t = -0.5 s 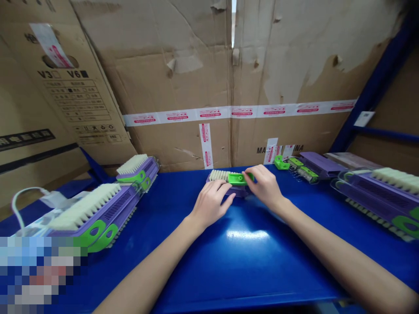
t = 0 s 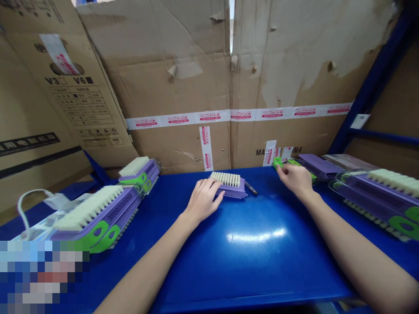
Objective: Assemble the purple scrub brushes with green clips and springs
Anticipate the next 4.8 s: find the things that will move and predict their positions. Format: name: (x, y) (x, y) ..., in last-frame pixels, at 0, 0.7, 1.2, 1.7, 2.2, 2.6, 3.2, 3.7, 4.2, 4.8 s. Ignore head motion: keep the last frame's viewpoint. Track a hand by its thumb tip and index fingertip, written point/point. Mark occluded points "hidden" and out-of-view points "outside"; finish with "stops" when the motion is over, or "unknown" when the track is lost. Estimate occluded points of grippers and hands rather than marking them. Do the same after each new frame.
green plastic clip: (280, 163) (294, 183) (298, 184) (298, 185) (292, 187) (286, 183) (283, 177) (276, 176) (283, 173) (286, 176)
right hand: (277, 167)/(283, 177) (291, 177)/(292, 173) (298, 180)/(297, 177) (300, 179)/(300, 178) (286, 179)/(290, 181) (288, 182)/(282, 179) (289, 182)/(280, 175) (281, 183)/(271, 174) (287, 182)/(279, 175) (295, 171)/(292, 168)

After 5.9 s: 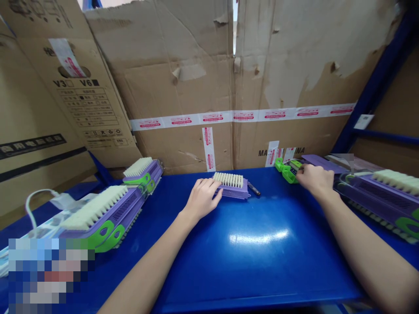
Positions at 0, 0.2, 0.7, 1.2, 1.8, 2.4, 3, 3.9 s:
purple scrub brush: (231, 185) (231, 185) (224, 186) (225, 187) (226, 187) (221, 187) (219, 188) (225, 185)
left hand: (220, 189)/(222, 187) (220, 189)/(221, 186) (214, 187)/(214, 182) (209, 187)/(211, 177) (220, 200)/(217, 175) (217, 192)/(215, 172) (211, 190)/(213, 174) (221, 192)/(223, 176)
right hand: (301, 171)/(301, 174) (297, 167)/(297, 167) (232, 198)/(229, 179) (233, 199)/(229, 181) (234, 197)/(232, 172) (233, 198)/(239, 172) (231, 202)/(222, 192) (233, 194)/(224, 173)

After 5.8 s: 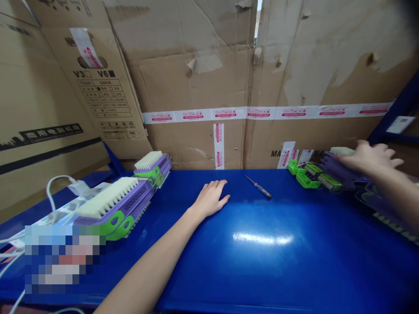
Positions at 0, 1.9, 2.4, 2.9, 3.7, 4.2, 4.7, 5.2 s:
purple scrub brush: (342, 159) (356, 165) stops
purple scrub brush: (399, 197) (399, 197) hidden hidden (240, 185) (233, 184) (226, 183) (206, 169)
white roller with clear cover: (381, 189) (381, 189) hidden hidden (227, 176) (220, 175) (210, 172) (205, 154)
green plastic clip: hidden hidden hidden hidden (251, 204) (239, 198) (227, 191) (215, 185)
left hand: (228, 195)/(226, 183) (228, 196)/(226, 191) (228, 196)/(227, 190) (228, 196)/(227, 188) (225, 190)/(227, 177) (228, 186)/(224, 173) (221, 170)/(224, 178) (216, 177)/(199, 159)

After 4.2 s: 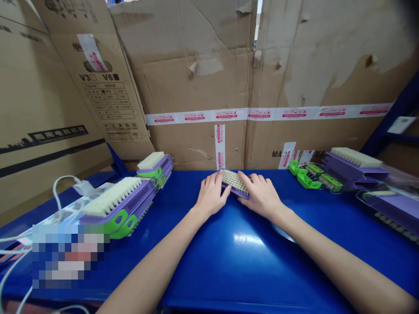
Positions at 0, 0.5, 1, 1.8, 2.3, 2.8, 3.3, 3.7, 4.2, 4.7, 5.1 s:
purple scrub brush: (235, 184) (227, 183) (208, 169) (217, 184) (218, 184) (214, 182) (214, 181) (214, 182) stops
small screwdriver: (263, 189) (263, 189) (263, 189) (263, 189) (263, 189) (263, 189) (266, 183) (260, 179) (260, 179) (254, 184) (250, 186)
white roller with clear cover: (221, 175) (212, 172) (207, 155) (237, 187) stops
green plastic clip: (240, 197) (228, 191) (217, 185) (198, 177) (197, 178) (196, 179) (194, 180) (194, 179) (197, 176) stops
left hand: (230, 186)/(225, 173) (223, 171)/(225, 178) (217, 177)/(201, 160) (222, 191)/(229, 177) (221, 192)/(228, 175) (223, 195)/(225, 175) (230, 191)/(223, 175) (229, 188)/(224, 175) (232, 186)/(228, 172) (234, 181)/(234, 169) (234, 181)/(233, 175)
right hand: (241, 196)/(239, 173) (235, 193)/(218, 186) (232, 196)/(233, 172) (238, 191)/(238, 175) (244, 183)/(250, 180) (244, 185)/(250, 176) (267, 184)/(267, 184) (256, 179)/(252, 178) (259, 180)/(252, 178) (253, 187)/(247, 184) (249, 190)/(245, 183)

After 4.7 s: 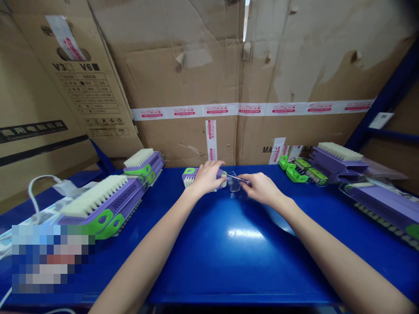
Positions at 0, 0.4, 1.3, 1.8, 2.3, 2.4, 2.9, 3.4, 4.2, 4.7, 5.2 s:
purple scrub brush: (203, 178) (202, 179) (201, 179) (200, 179) (198, 180) stops
white roller with clear cover: (230, 181) (228, 181) (229, 181) (230, 180) (232, 179) (231, 177) (229, 173) (234, 174) (233, 180) (229, 210) (324, 203)
green plastic clip: (189, 172) (188, 173) (187, 173) (186, 174) (185, 176) (185, 175) (183, 179) (182, 178) stops
left hand: (225, 177)/(225, 166) (225, 178)/(224, 171) (228, 178)/(225, 173) (228, 175)/(228, 171) (230, 172)/(229, 168) (230, 171)/(228, 167) (230, 165)/(226, 164) (222, 170)/(215, 170) (221, 173)/(213, 173) stops
right hand: (243, 183)/(237, 180) (239, 185)/(236, 179) (241, 179)/(239, 172) (251, 181)/(251, 173) (250, 183)/(250, 176) (250, 183)/(250, 176) (235, 178)/(238, 167) (235, 177)/(236, 170) (229, 185)/(234, 184) (239, 219)/(238, 219) (326, 211)/(330, 216)

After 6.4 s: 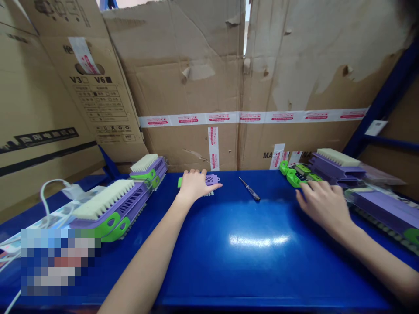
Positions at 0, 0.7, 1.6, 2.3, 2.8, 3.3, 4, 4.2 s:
purple scrub brush: (203, 182) (215, 186) (216, 187) (222, 190) (230, 189) (229, 186) (232, 184) (234, 184)
green plastic clip: (181, 182) (193, 183) (203, 180) (207, 179) (215, 182) (215, 176) (205, 168) (202, 175)
left hand: (221, 185)/(204, 176) (230, 193)/(221, 182) (215, 178)/(211, 176) (220, 188)/(217, 172) (218, 185)/(219, 172) (218, 178)/(218, 168) (208, 168)/(208, 165) (206, 173)/(201, 173)
right hand: (297, 192)/(304, 193) (228, 194)/(222, 179) (230, 194)/(228, 172) (228, 194)/(232, 176) (239, 187)/(240, 171) (238, 185)/(241, 169) (240, 181)/(246, 166) (240, 182)/(247, 167)

